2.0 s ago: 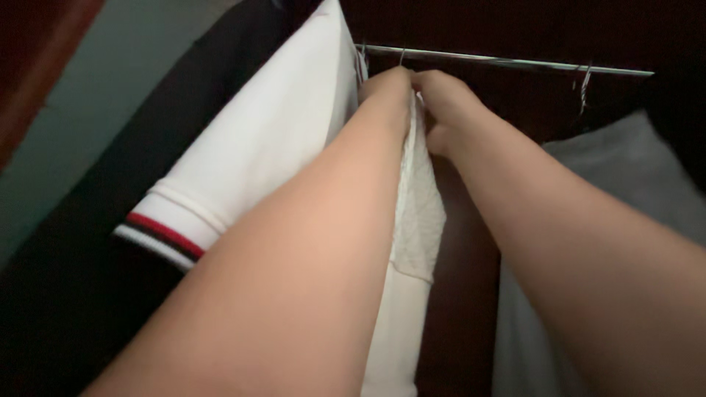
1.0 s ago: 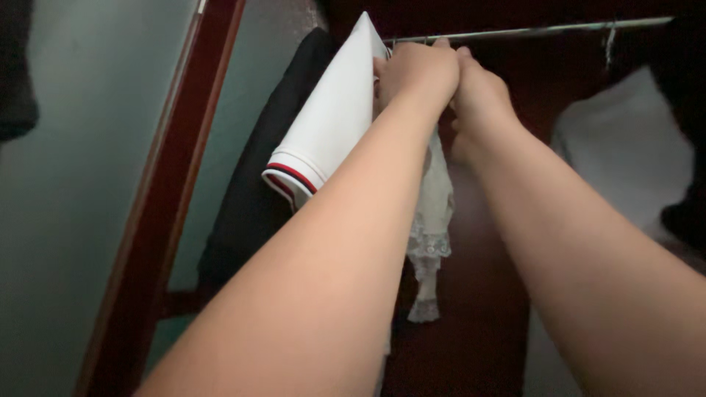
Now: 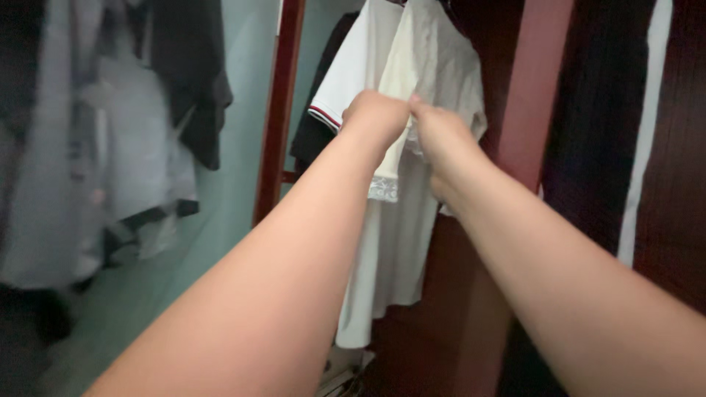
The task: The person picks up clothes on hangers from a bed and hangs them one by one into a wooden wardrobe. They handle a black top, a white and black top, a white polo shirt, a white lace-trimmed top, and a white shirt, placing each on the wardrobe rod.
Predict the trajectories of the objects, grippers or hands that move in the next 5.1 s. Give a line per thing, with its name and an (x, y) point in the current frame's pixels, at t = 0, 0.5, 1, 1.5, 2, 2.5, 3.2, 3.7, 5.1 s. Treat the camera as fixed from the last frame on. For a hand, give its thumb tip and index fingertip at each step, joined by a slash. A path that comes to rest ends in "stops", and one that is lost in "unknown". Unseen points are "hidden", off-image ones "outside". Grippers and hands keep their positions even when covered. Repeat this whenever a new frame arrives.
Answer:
left hand: (407, 107)/(384, 109) (358, 185)/(333, 183) (359, 345)/(305, 310) outside unknown
right hand: (414, 98)/(421, 112) (395, 185)/(397, 186) (400, 338)/(401, 300) outside unknown

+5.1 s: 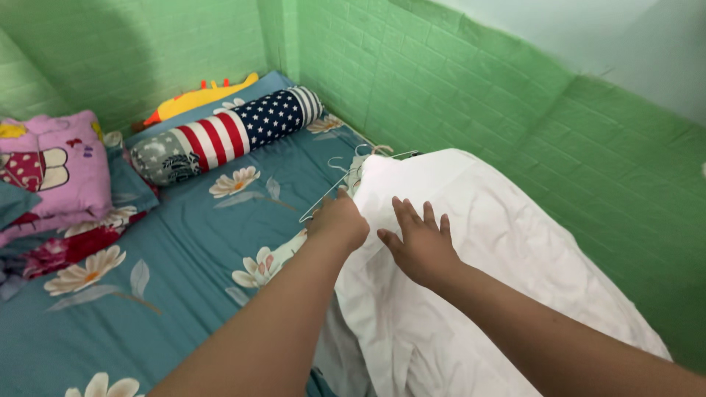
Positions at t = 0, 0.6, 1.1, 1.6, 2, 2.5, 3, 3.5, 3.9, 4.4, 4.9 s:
white long-sleeved shirt on hanger: (480, 276) (477, 276) (528, 321) (648, 380) outside outside outside outside outside outside hidden
left hand: (359, 221)/(337, 191) (376, 217)/(365, 211) (469, 236)/(461, 230) outside unknown
right hand: (381, 234)/(397, 199) (387, 240)/(395, 217) (493, 219)/(471, 226) outside unknown

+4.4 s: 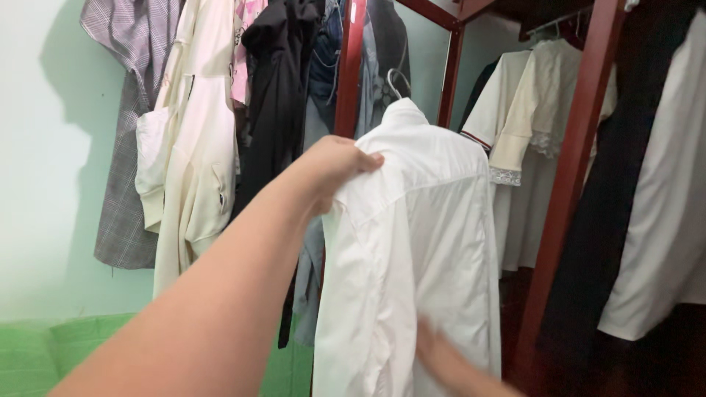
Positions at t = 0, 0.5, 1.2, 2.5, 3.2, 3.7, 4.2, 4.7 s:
white long-sleeved shirt on hanger: (406, 270) (382, 262) (390, 267) (387, 267) (430, 222) (454, 199) (472, 183) (496, 177)
left hand: (385, 159)/(384, 164) (388, 158)/(387, 162) (371, 180)/(373, 175) (371, 150)/(361, 149) (445, 122)/(442, 132) (466, 101)/(470, 111) (483, 83)/(489, 91) (505, 69)/(514, 76)
right hand: (406, 336)/(404, 308) (439, 149)/(448, 127) (433, 156)/(440, 152) (398, 181)/(389, 194) (439, 122)/(440, 128) (452, 105)/(451, 116) (470, 96)/(467, 109) (480, 107)/(491, 92)

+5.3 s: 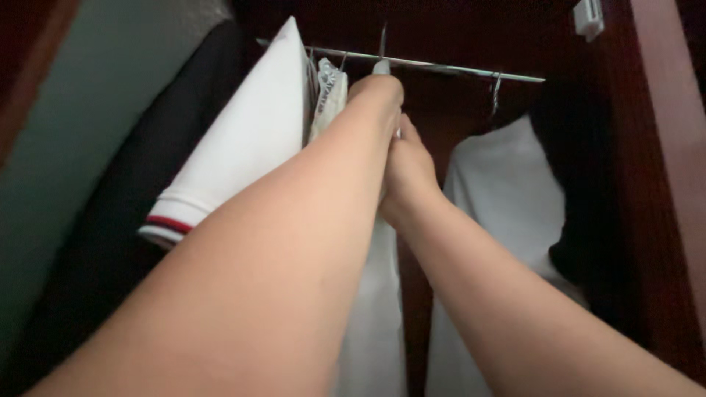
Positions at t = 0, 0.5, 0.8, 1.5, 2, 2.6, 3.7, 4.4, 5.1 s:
white long-sleeved shirt on hanger: (373, 292) (387, 277) (384, 273) (401, 262) (394, 261) (349, 300) (328, 285) (349, 325) (349, 325)
left hand: (406, 69)/(405, 90) (399, 67)/(400, 88) (396, 68)/(397, 90) (400, 52)/(401, 78) (408, 36)/(387, 71) (432, 188)/(372, 194) outside/(299, 354) unknown
right hand: (383, 115)/(370, 100) (399, 111)/(377, 108) (397, 114)/(381, 107) (410, 82)/(375, 108) (416, 99)/(383, 135) (436, 224)/(387, 261) outside/(393, 381) unknown

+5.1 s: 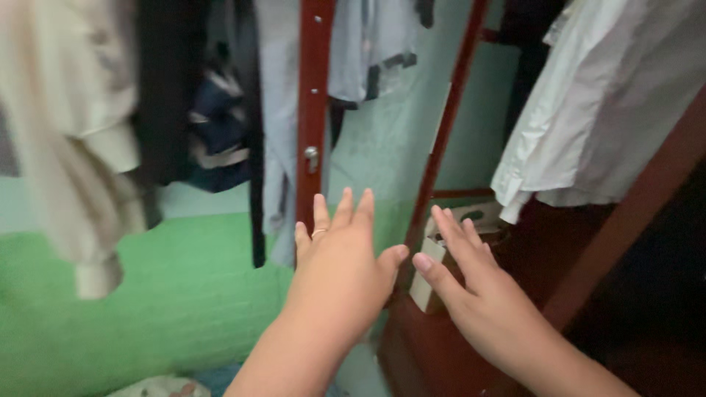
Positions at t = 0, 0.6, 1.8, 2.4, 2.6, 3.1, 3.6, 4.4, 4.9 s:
left hand: (400, 251)/(364, 185) outside/(179, 394) unknown
right hand: (417, 259)/(432, 204) outside/(302, 379) unknown

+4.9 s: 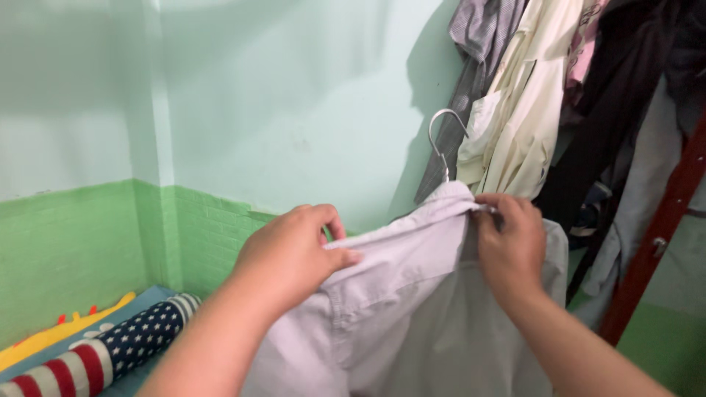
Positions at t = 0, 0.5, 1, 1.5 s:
light grey shirt on hanger: (408, 325) (378, 275) (384, 259) (375, 249)
left hand: (351, 249)/(338, 244) (316, 163)/(310, 168) (319, 154)/(316, 158) (289, 142)/(280, 145)
right hand: (477, 214)/(478, 204) (472, 157)/(469, 152) (496, 144)/(494, 145) (484, 144)/(484, 138)

